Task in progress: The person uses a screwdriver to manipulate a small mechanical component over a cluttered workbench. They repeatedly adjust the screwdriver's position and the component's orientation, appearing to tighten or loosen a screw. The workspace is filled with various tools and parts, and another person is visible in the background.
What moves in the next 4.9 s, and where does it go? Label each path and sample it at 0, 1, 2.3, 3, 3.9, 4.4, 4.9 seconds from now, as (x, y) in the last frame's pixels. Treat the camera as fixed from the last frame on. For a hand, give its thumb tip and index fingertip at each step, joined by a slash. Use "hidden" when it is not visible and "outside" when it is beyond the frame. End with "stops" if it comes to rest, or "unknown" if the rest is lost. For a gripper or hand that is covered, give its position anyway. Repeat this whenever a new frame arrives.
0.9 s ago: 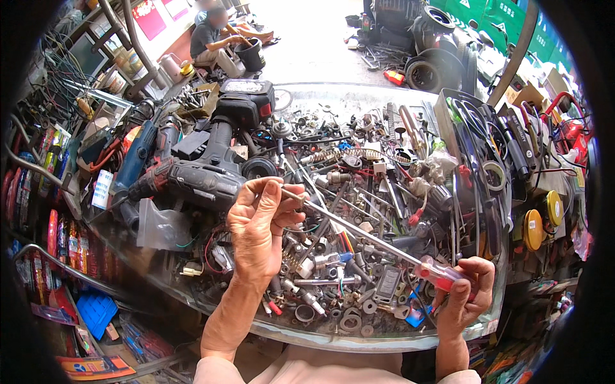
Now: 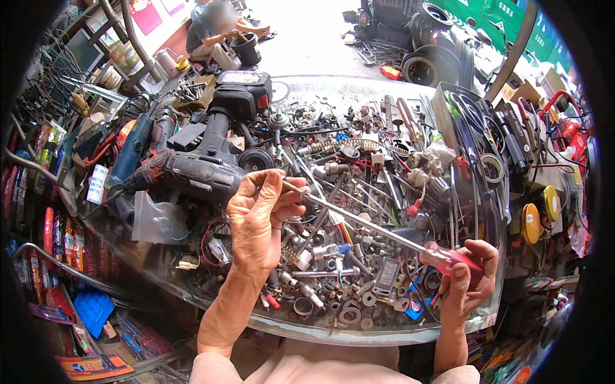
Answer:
left hand: (269, 175)/(280, 172) (276, 178)/(284, 176) (276, 177)/(278, 179) (279, 179)/(279, 182) stops
right hand: (459, 265)/(470, 243) (474, 256)/(470, 245) (466, 268)/(466, 249) (461, 260)/(470, 241) (465, 255)/(475, 236) (462, 259)/(472, 236) (471, 256)/(471, 238)

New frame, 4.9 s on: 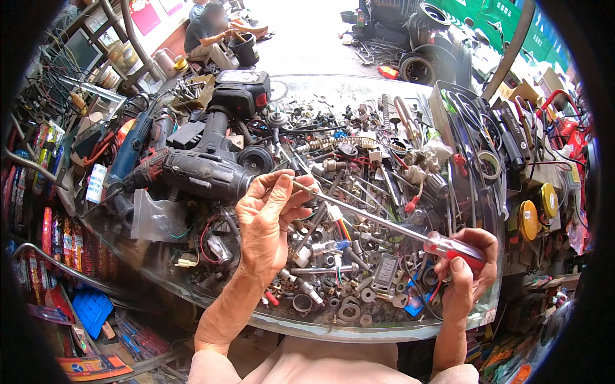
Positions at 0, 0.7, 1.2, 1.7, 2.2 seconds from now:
right hand: (470, 251)/(469, 234) (479, 249)/(469, 241) (473, 249)/(471, 239) (482, 247)/(476, 241) (490, 248)/(481, 244)

